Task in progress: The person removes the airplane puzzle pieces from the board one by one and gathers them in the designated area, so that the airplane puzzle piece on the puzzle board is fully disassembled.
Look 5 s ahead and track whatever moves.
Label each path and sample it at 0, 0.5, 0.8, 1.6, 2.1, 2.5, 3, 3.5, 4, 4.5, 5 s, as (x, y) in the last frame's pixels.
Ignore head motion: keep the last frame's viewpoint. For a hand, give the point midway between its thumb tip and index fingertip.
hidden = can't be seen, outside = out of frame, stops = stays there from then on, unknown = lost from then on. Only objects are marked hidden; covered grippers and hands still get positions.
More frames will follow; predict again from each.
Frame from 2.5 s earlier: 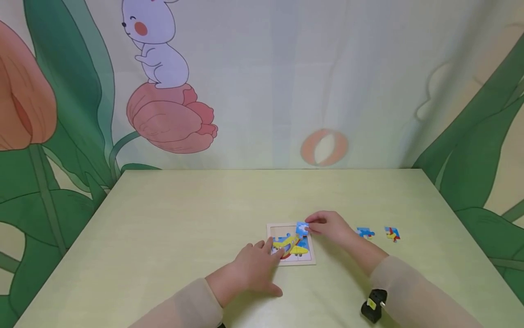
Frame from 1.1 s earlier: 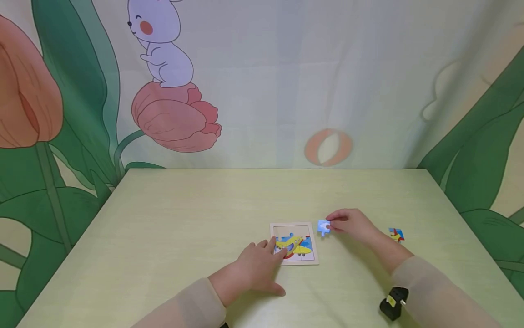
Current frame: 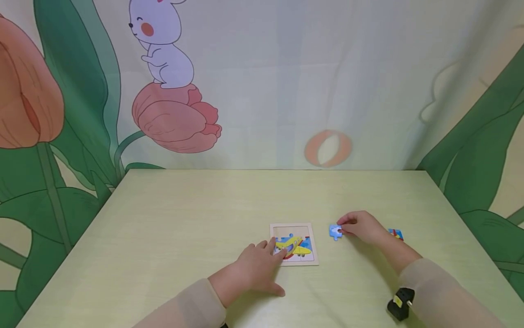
right hand: (333, 222) (333, 222) (334, 221) (331, 212) (304, 230) (302, 236) (303, 237) (304, 234) stops

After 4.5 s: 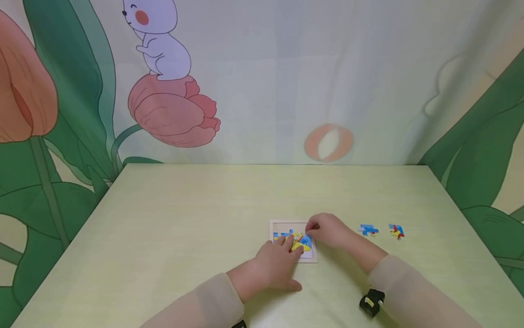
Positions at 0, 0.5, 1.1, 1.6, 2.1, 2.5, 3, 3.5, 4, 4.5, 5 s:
blue puzzle piece with yellow airplane tip: (305, 240) (305, 239) (305, 240) (305, 239) (307, 240) (310, 240) (315, 240) (319, 239) (327, 239) (334, 240) (339, 240)
right hand: (303, 228) (304, 228) (304, 227) (304, 227) (306, 227) (309, 227) (313, 227) (318, 227) (325, 228) (330, 228) (336, 229)

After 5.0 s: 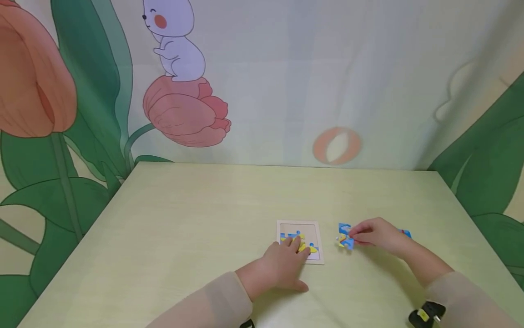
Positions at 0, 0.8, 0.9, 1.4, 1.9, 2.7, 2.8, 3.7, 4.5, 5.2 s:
blue puzzle piece with yellow airplane tip: (346, 242) (361, 247) (364, 247) (375, 249) (391, 250) (412, 255) (413, 255) stops
right hand: (343, 232) (357, 236) (359, 236) (368, 238) (382, 238) (402, 241) (403, 242) (402, 245) (388, 232) (356, 226)

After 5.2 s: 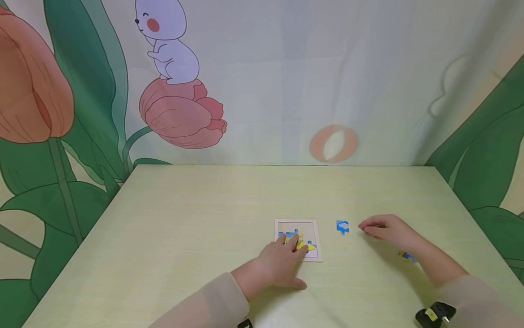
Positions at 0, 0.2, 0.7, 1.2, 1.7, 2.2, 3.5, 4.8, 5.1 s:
yellow and blue airplane body puzzle piece: (298, 236) (298, 236) (298, 236) (298, 236) (298, 236) (298, 236) (297, 237) (310, 236) (315, 237)
right hand: (353, 223) (348, 224) (336, 226) (320, 228) (304, 226) (299, 227) (295, 224) (308, 222) (313, 223)

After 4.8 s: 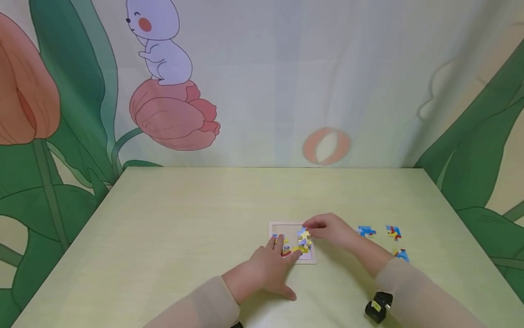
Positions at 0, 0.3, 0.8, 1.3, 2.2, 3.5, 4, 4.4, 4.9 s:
yellow and blue airplane body puzzle piece: (305, 238) (309, 239) (319, 241) (327, 242) (342, 245) (363, 247) (368, 251) stops
right hand: (302, 224) (307, 225) (315, 227) (322, 228) (336, 229) (355, 233) (360, 236) stops

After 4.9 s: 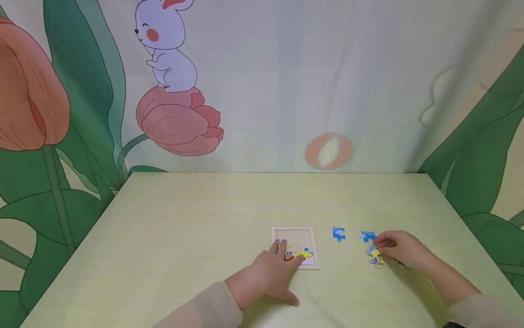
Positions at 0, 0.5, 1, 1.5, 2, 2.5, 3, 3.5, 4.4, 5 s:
right hand: (366, 241) (366, 241) (367, 237) (360, 231) (345, 231) (329, 232) (309, 236) (286, 238) (284, 238) (283, 234)

